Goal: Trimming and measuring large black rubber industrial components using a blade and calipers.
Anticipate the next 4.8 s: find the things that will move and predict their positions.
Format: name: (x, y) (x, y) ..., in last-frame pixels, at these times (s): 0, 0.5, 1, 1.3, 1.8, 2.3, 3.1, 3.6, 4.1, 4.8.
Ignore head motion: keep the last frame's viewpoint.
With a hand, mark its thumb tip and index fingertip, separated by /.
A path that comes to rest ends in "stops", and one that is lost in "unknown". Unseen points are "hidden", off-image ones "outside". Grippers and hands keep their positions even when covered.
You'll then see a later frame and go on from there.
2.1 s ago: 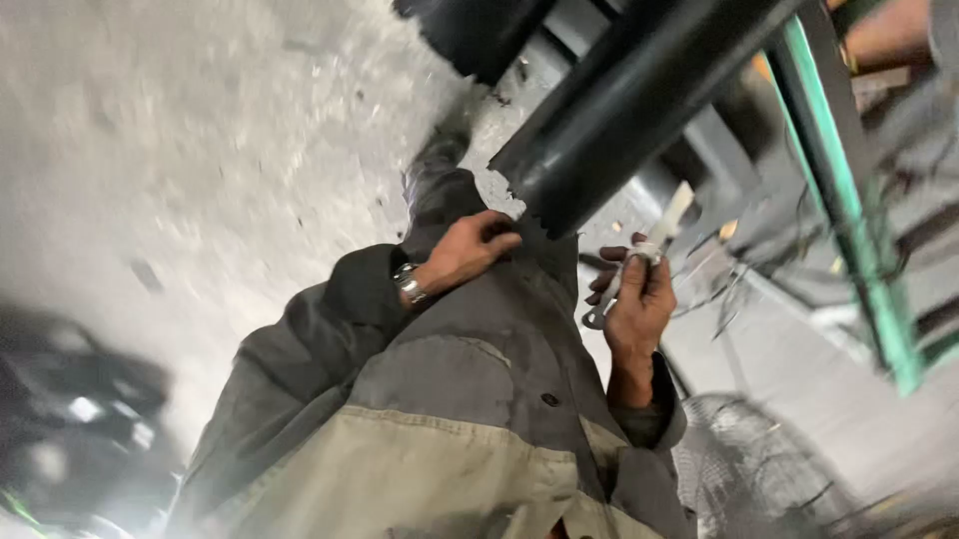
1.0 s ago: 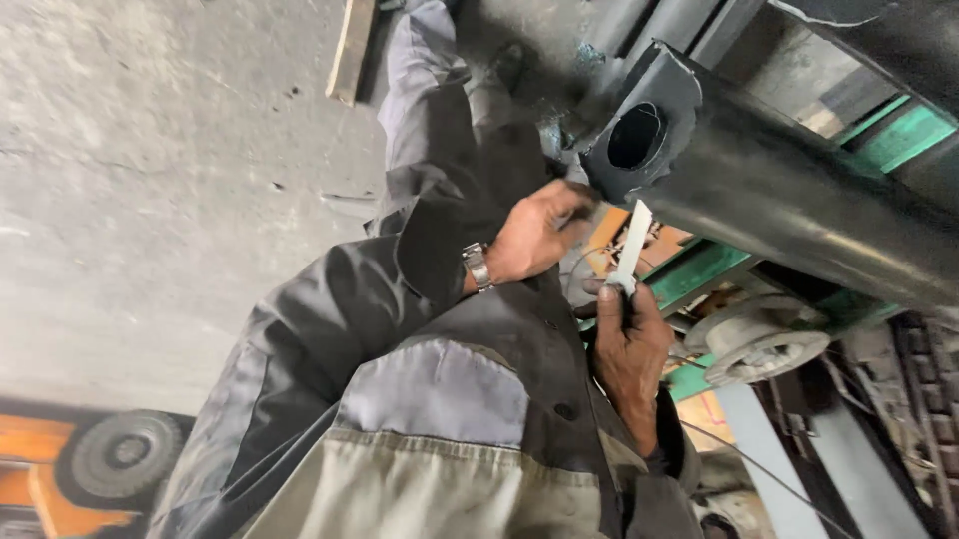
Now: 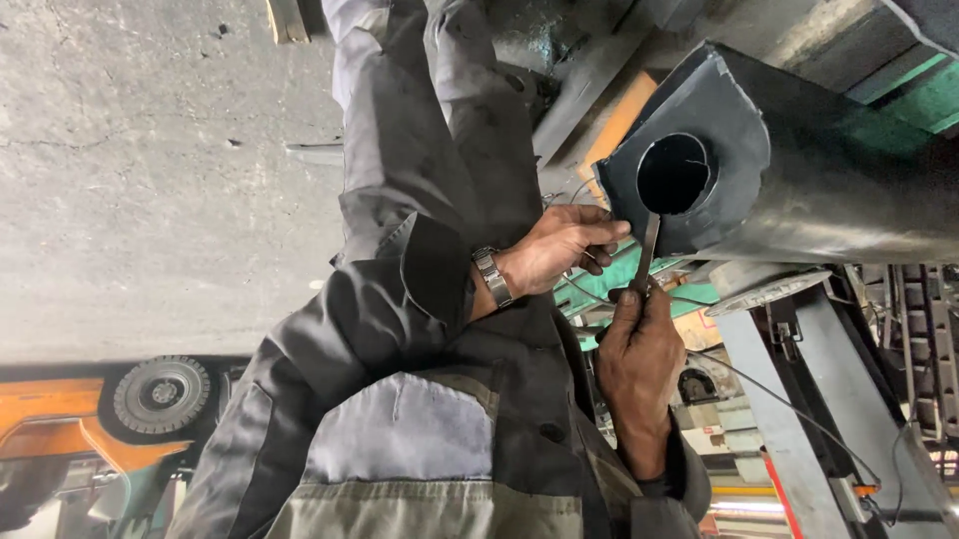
metal utility knife: (641, 281) (644, 271) (645, 267) (645, 272) (658, 274) (644, 271) (651, 275) (641, 274) (639, 276) (615, 275)
left hand: (624, 227)/(622, 235) (624, 243)/(626, 244) (638, 254)/(638, 253) (639, 254)/(640, 253) (647, 256)/(646, 254) (638, 258)/(629, 255) (639, 266)/(627, 256) (631, 248)/(629, 251) (630, 261)/(622, 266) (597, 252)/(620, 232)
right hand: (630, 293)/(635, 284) (631, 283)/(636, 275) (630, 281)/(646, 265) (629, 284)/(647, 268) (642, 283)/(654, 268) (631, 282)/(645, 262) (636, 288)/(649, 269) (627, 283)/(635, 272) (625, 277)/(638, 262) (604, 277)/(614, 260)

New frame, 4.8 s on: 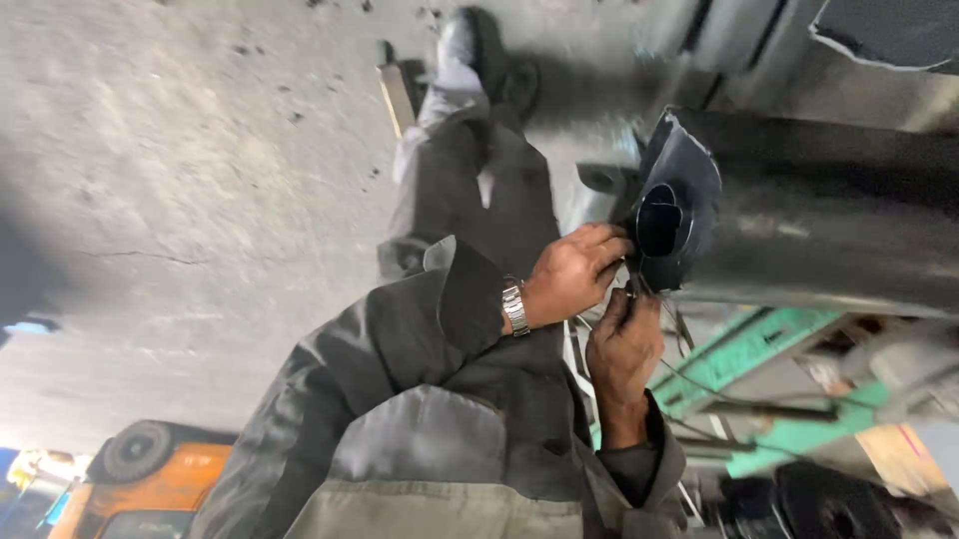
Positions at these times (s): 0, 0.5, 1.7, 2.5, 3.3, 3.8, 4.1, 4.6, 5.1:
metal utility knife: (631, 289) (632, 296) (541, 395) (513, 383) (493, 396) (493, 390) (493, 381) (494, 375) (497, 368)
left hand: (613, 266)/(630, 247) (615, 274)/(626, 257) (538, 308)/(539, 296) (458, 317)/(493, 300) (481, 295)/(500, 307) (479, 298)/(502, 297) (482, 299)/(505, 286) (482, 293)/(502, 287) (493, 284)/(498, 287)
right hand: (618, 289)/(632, 275) (619, 304)/(632, 300) (516, 394)/(554, 391) (488, 378)/(531, 387) (475, 379)/(498, 403) (478, 379)/(490, 397) (483, 369)/(493, 388) (490, 362)/(516, 372) (486, 356)/(516, 369)

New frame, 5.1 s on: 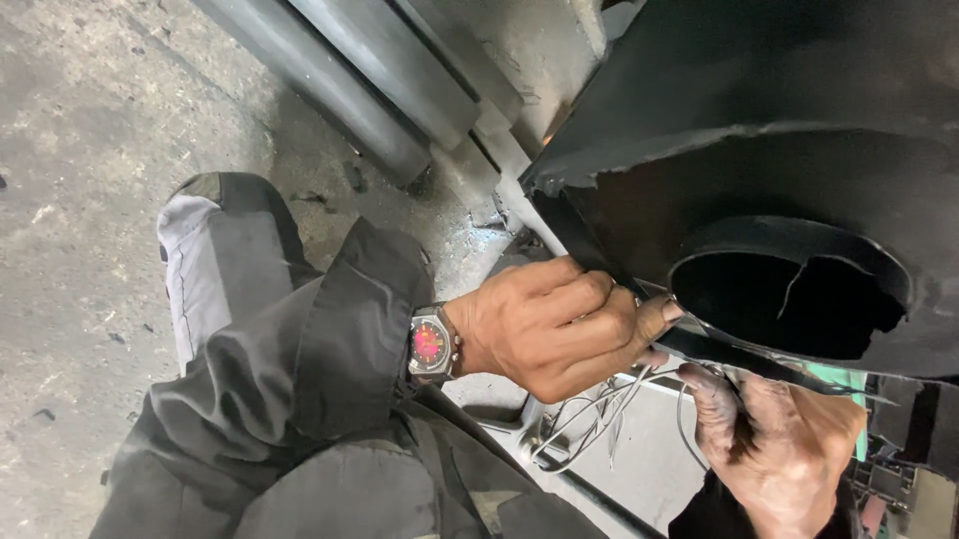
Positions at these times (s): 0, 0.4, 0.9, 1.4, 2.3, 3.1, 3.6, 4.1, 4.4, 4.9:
metal utility knife: (716, 359) (705, 349) (718, 339) (705, 341) (690, 336) (687, 306) (717, 373) (696, 374) (710, 370) (711, 362)
thin black rubber strip: (757, 362) (757, 355) (773, 337) (758, 347) (755, 355) (724, 371) (693, 389) (768, 381) (776, 410) (791, 371)
left hand: (642, 310)/(668, 302) (642, 324)/(673, 301) (640, 338)/(660, 318) (635, 339)/(646, 318) (639, 346)/(663, 318) (634, 351)/(681, 326) (646, 355)/(685, 353) (686, 357)/(752, 334) (737, 323)/(773, 339) (737, 322)/(841, 319)
right hand: (690, 367)/(730, 334) (681, 355)/(720, 365) (706, 343)/(742, 371) (681, 353)/(696, 360) (661, 350)/(679, 356) (669, 341)/(686, 345) (702, 392)/(691, 355) (706, 381)/(688, 347) (711, 375)/(695, 340) (712, 367)/(704, 336)

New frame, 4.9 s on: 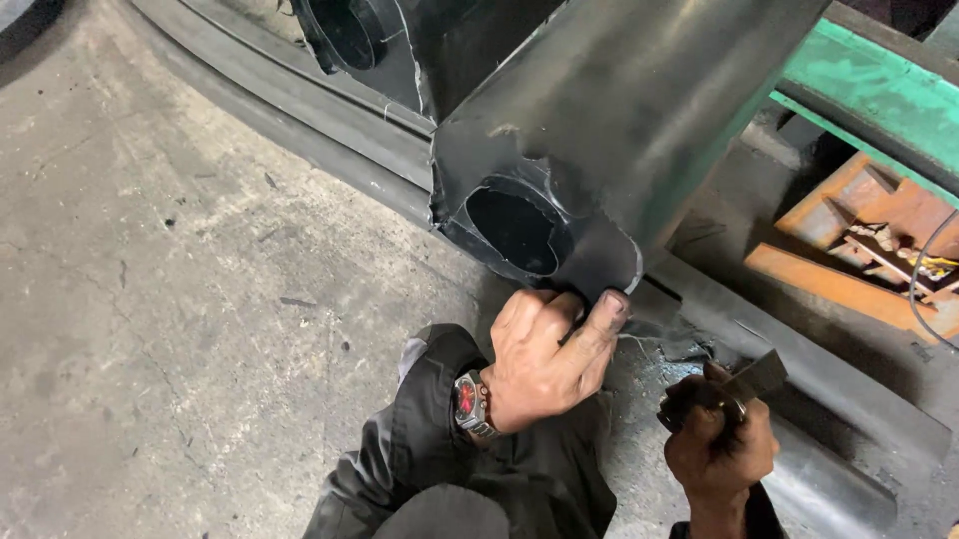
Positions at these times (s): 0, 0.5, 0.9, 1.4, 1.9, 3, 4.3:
metal utility knife: (719, 397) (648, 373) (628, 338) (613, 311) (609, 319) (589, 331) (568, 298)
thin black rubber strip: (604, 352) (601, 381) (583, 376) (571, 360) (558, 381) (532, 433) (492, 274)
left hand: (609, 327)/(624, 295) (602, 345)/(600, 340) (577, 361)/(583, 340) (561, 349)/(569, 331) (557, 374)/(552, 361) (521, 416)/(522, 395) (527, 276)/(516, 295)
right hand: (705, 399)/(716, 370) (633, 371)/(648, 346) (614, 347)/(626, 328) (583, 346)/(608, 317) (567, 323)/(586, 297) (571, 339)/(578, 310) (547, 309)/(558, 305)

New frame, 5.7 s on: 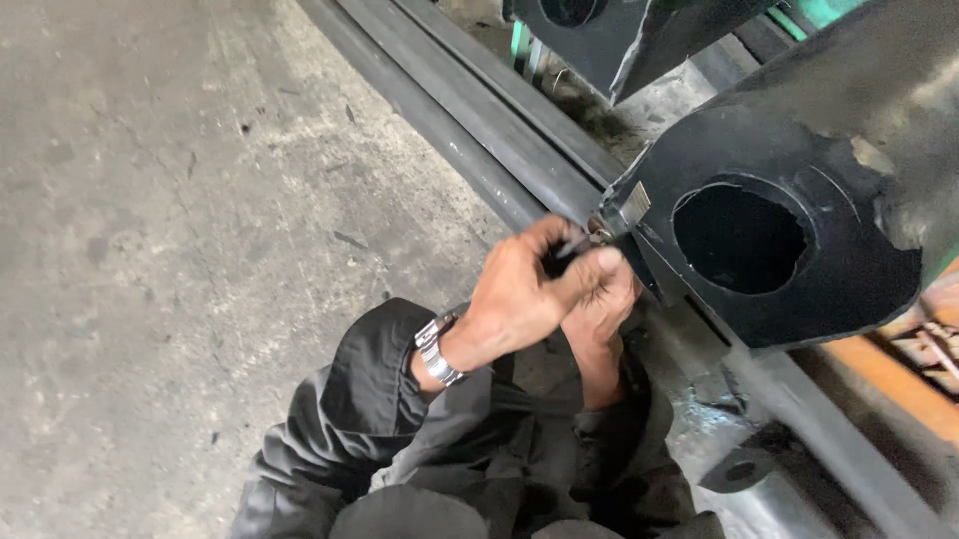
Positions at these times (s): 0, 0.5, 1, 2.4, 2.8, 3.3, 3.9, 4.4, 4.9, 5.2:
metal utility knife: (607, 226) (622, 230) (624, 251) (675, 215) (717, 196) (503, 200) (605, 423) (722, 464) (734, 452) (754, 422)
thin black rubber strip: (565, 252) (604, 245) (641, 271) (693, 346) (683, 358) (491, 299) (507, 308) hidden hidden hidden
left hand: (617, 262)/(593, 258) (628, 241)/(603, 251) (665, 267)/(643, 248) (677, 313)/(676, 301) (677, 333)/(666, 323) (505, 308)/(492, 313) (516, 324)/(514, 327) (573, 318)/(556, 295) (776, 334)/(757, 311) (751, 320)/(737, 314)
right hand: (580, 254)/(581, 253) (578, 253)/(601, 235) (599, 263)/(593, 264) (661, 218)/(674, 184) (701, 194)/(697, 152) (492, 204)/(486, 174) (600, 414)/(597, 422) (726, 462)/(728, 432) (715, 462)/(795, 430) (737, 432)/(831, 429)

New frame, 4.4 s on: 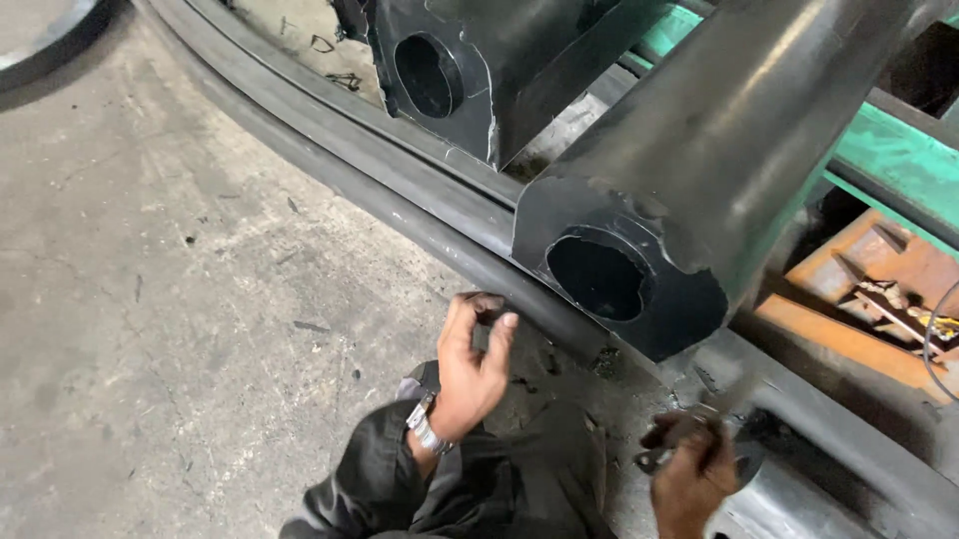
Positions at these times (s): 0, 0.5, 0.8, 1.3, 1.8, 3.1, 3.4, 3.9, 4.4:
metal utility knife: (689, 430) (667, 404) (664, 368) (648, 350) (645, 330) (636, 347) (645, 369) (651, 358) (652, 358)
left hand: (511, 320)/(494, 303) (623, 277)/(603, 262) (607, 272)/(595, 270) (603, 287)/(596, 290) (607, 292)/(598, 297) (605, 295)/(594, 297) (609, 297)/(598, 303) (617, 307)/(596, 309) (657, 304)/(609, 291)
right hand: (691, 427)/(689, 399) (655, 419)/(710, 370) (658, 383)/(719, 355) (636, 374)/(680, 336) (631, 360)/(647, 303) (626, 378)/(642, 340) (639, 391)/(677, 366) (642, 377)/(683, 340) (630, 384)/(690, 343)

